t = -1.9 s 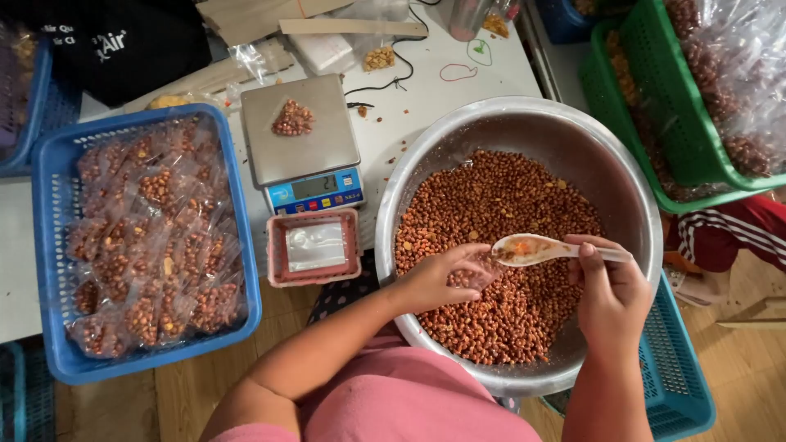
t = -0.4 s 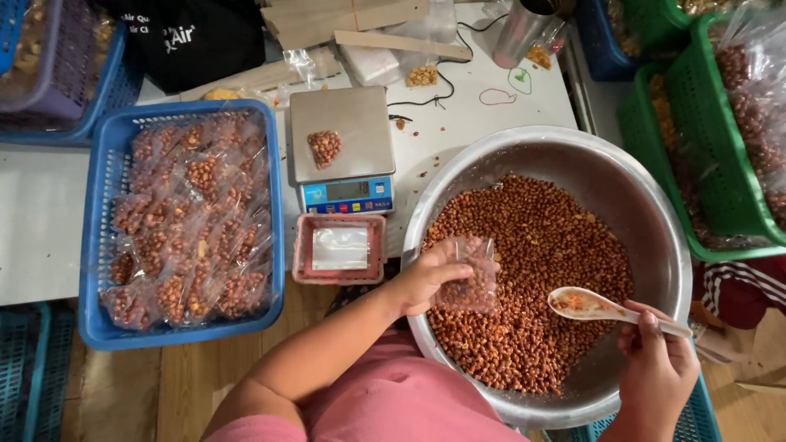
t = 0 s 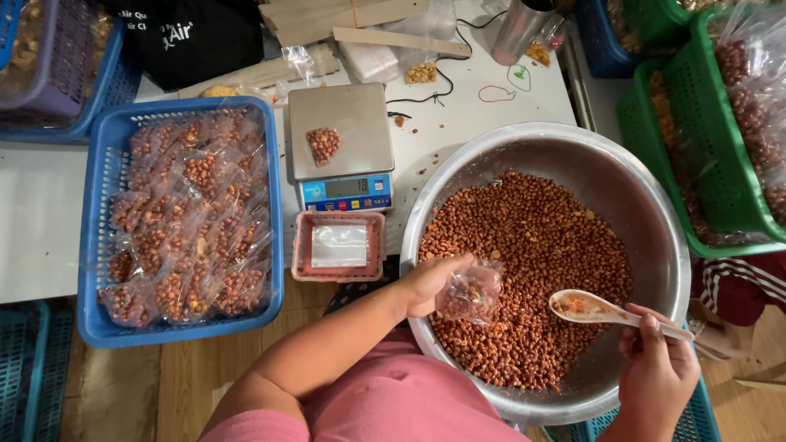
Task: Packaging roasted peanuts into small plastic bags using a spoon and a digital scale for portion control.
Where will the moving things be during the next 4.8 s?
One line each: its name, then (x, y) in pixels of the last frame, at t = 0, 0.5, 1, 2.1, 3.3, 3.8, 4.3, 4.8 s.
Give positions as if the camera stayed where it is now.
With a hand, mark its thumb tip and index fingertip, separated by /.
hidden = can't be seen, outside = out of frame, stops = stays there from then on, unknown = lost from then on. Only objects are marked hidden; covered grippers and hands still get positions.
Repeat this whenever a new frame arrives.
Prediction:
white plastic spoon: (608, 313) (603, 319) (584, 299) (582, 284) (616, 304) (646, 277) (557, 314) (558, 290)
small clear peanut bag: (470, 292) (333, 122) (337, 118) (337, 118) (186, 112) hidden hidden hidden
small clear peanut bag: (323, 144) (357, 161) (396, 180) (497, 292) (199, 112) hidden hidden hidden
small clear peanut bag: hidden hidden hidden hidden hidden hidden (352, 234) (402, 215)
left hand: (469, 255)/(489, 278) (348, 113)/(348, 111) (372, 176)/(376, 154) (493, 320)/(508, 265) (210, 108)/(202, 103) (299, 147)/(279, 117) (355, 263)/(355, 238) (404, 205)/(417, 196)
right hand: (653, 320)/(638, 310) (646, 326)/(632, 316) (624, 308)/(613, 298) (625, 294)/(613, 286) (664, 305)/(646, 300) (680, 282)/(678, 281) (566, 310)/(553, 312) (588, 290)/(573, 284)

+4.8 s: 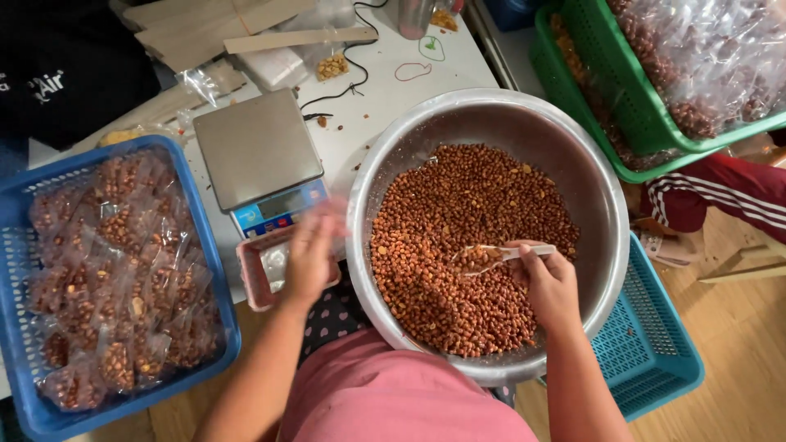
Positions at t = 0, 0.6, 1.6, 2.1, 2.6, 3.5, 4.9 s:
white plastic spoon: (499, 255) (506, 239) (492, 259) (484, 251) (509, 225) (491, 243) (527, 246)
small clear peanut bag: (327, 223) (454, 262) (250, 172) (250, 172) (250, 172) hidden (377, 247)
small clear peanut bag: hidden hidden hidden (267, 239) (434, 261) (263, 146) (225, 147)
left hand: (329, 213)/(341, 200) (454, 278)/(455, 261) (300, 206)/(293, 197) (277, 231)/(287, 220) (438, 272)/(432, 265) (276, 142)/(276, 141) (383, 243)/(394, 250)
right hand: (524, 248)/(510, 246) (525, 250)/(511, 244) (516, 252)/(503, 249) (511, 244)/(496, 240) (546, 218)/(529, 211) (514, 243)/(501, 238) (567, 250)/(553, 241)

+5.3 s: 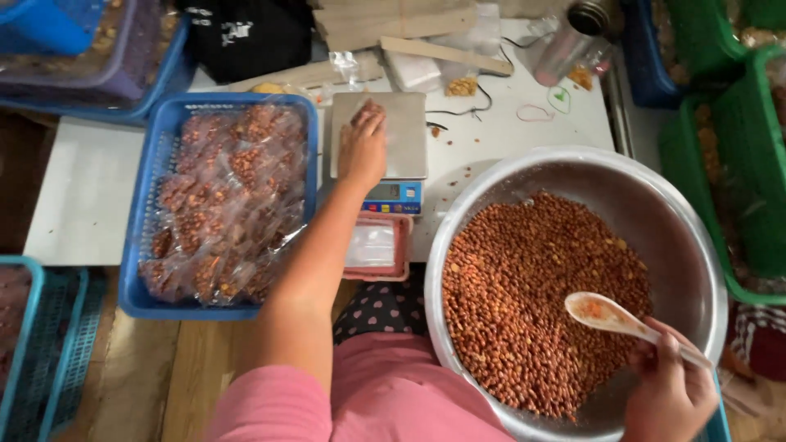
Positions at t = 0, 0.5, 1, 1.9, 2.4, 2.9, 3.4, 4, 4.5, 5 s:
white plastic spoon: (626, 323) (629, 323) (613, 290) (588, 311) (595, 306) (566, 300) (567, 311) (570, 305) (573, 294) (659, 334)
small clear peanut bag: (353, 171) (229, 94) hidden hidden hidden hidden hidden hidden hidden hidden
small clear peanut bag: (364, 118) (227, 95) hidden hidden hidden hidden hidden hidden hidden hidden
small clear peanut bag: hidden hidden hidden (418, 234) (533, 307) (467, 206) (394, 153) (394, 153) (394, 153) (404, 166)
small clear peanut bag: hidden hidden hidden hidden hidden hidden (386, 239) (402, 228) (514, 297) (429, 136)
left hand: (384, 140)/(384, 119) (246, 91)/(240, 84) (356, 175)/(355, 169) (415, 219)/(418, 229) (527, 328)/(530, 306) (475, 199)/(486, 203) (389, 246)/(391, 228) (407, 215)/(417, 220) (515, 313)/(513, 293) (437, 132)/(441, 135)
right hand: (671, 341)/(658, 328) (675, 341)/(660, 329) (645, 312)/(636, 291) (621, 313)/(607, 306) (633, 317)/(614, 313) (586, 306)/(563, 298) (596, 313)/(582, 305) (604, 304)/(588, 295) (601, 311)/(584, 313) (698, 366)/(691, 345)

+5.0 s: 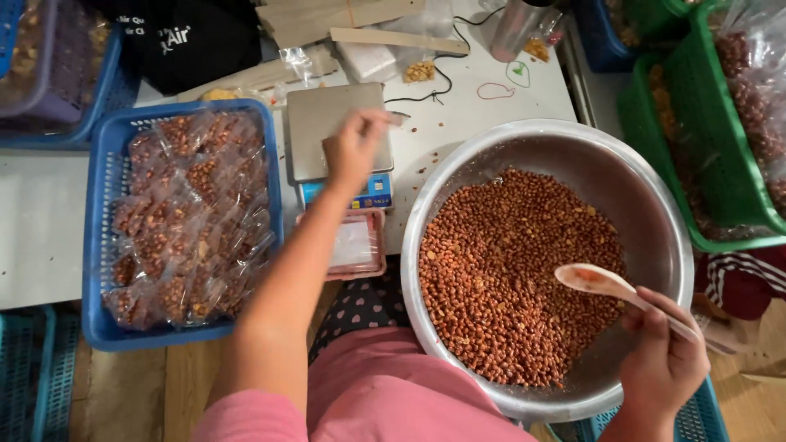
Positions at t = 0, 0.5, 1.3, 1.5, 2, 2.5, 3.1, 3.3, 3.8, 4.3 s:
white plastic spoon: (617, 289) (600, 292) (601, 300) (604, 304) (527, 290) (574, 278) (592, 294) (590, 293) (595, 300) (604, 305)
small clear peanut bag: (356, 160) (368, 171) (462, 278) (435, 225) (339, 133) (330, 138) (330, 138) (330, 138) (437, 205) (473, 278)
small clear peanut bag: (375, 125) (331, 124) (331, 124) (331, 124) (411, 203) (493, 285) (384, 197) (371, 189) (330, 164) (330, 164)
left hand: (384, 121)/(389, 123) (366, 166)/(362, 159) (465, 245)/(487, 258) (430, 213)/(443, 218) (377, 118)/(369, 100) (486, 298)/(509, 274) (400, 187)/(410, 182) (360, 167)/(357, 156) (420, 192)/(413, 182) (470, 257)/(492, 259)
right hand: (654, 313)/(646, 294) (640, 312)/(631, 296) (646, 316)/(633, 304) (647, 318)/(635, 306) (548, 294)/(538, 286) (608, 283)/(594, 273) (633, 304)/(620, 296) (632, 303)/(619, 296) (637, 311)/(623, 301) (648, 316)/(632, 306)

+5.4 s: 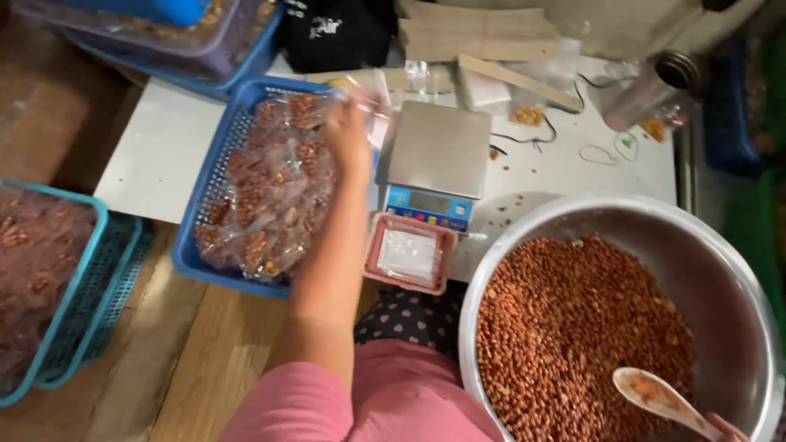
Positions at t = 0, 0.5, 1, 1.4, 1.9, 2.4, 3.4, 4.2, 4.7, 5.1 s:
white plastic spoon: hidden hidden (601, 398) (618, 357) (684, 367) (685, 349) (614, 369) (629, 363) (715, 363) (681, 357)
small clear peanut bag: (356, 108) (271, 104) hidden hidden hidden hidden hidden hidden hidden hidden
small clear peanut bag: (354, 108) (270, 104) (269, 118) stops
small clear peanut bag: hidden hidden (418, 253) (422, 248) (561, 350) (585, 340) (447, 176) stops
small clear peanut bag: hidden hidden hidden hidden hidden hidden (424, 253) (510, 270) (588, 339) (587, 347)
left hand: (359, 100)/(361, 103) (288, 111)/(278, 98) (413, 253)/(419, 246) (422, 249)/(434, 237) (567, 364)/(561, 348) (592, 370)/(605, 342) (419, 253)/(420, 248) (507, 261)/(525, 270) (568, 347)/(566, 338) (559, 362)/(587, 337)

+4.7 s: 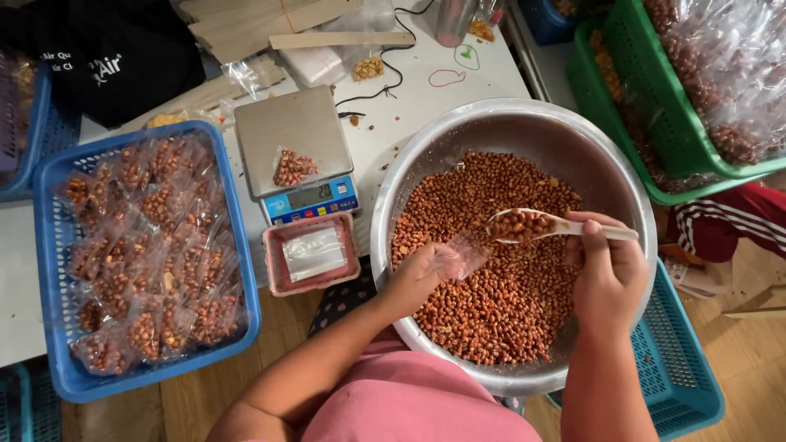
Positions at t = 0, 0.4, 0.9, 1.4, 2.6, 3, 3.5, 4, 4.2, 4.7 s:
white plastic spoon: (553, 226) (529, 234) (562, 255) (556, 262) (568, 272) (564, 273) (570, 274) stops
small clear peanut bag: (293, 167) (293, 167) (293, 167) (298, 205) (445, 281) (428, 272) (292, 137) (285, 146) stops
small clear peanut bag: (463, 255) (469, 261) (326, 134) (285, 142) (285, 142) (285, 142) (359, 198) (431, 253) (437, 262) (437, 273)
left hand: (455, 270)/(454, 262) (459, 285)/(472, 252) (339, 139)/(339, 137) (315, 197)/(309, 190) (439, 250)/(460, 256) (428, 253)/(440, 254) (321, 149)/(308, 120) (424, 240)/(435, 222) (437, 257)/(445, 233) (435, 248)/(454, 251)
right hand: (588, 226)/(572, 221) (561, 235)/(548, 228) (603, 255)/(589, 248) (595, 260)/(580, 255) (610, 271)/(595, 266) (605, 274)/(592, 267) (608, 276)/(595, 268) (615, 276)/(600, 269) stops

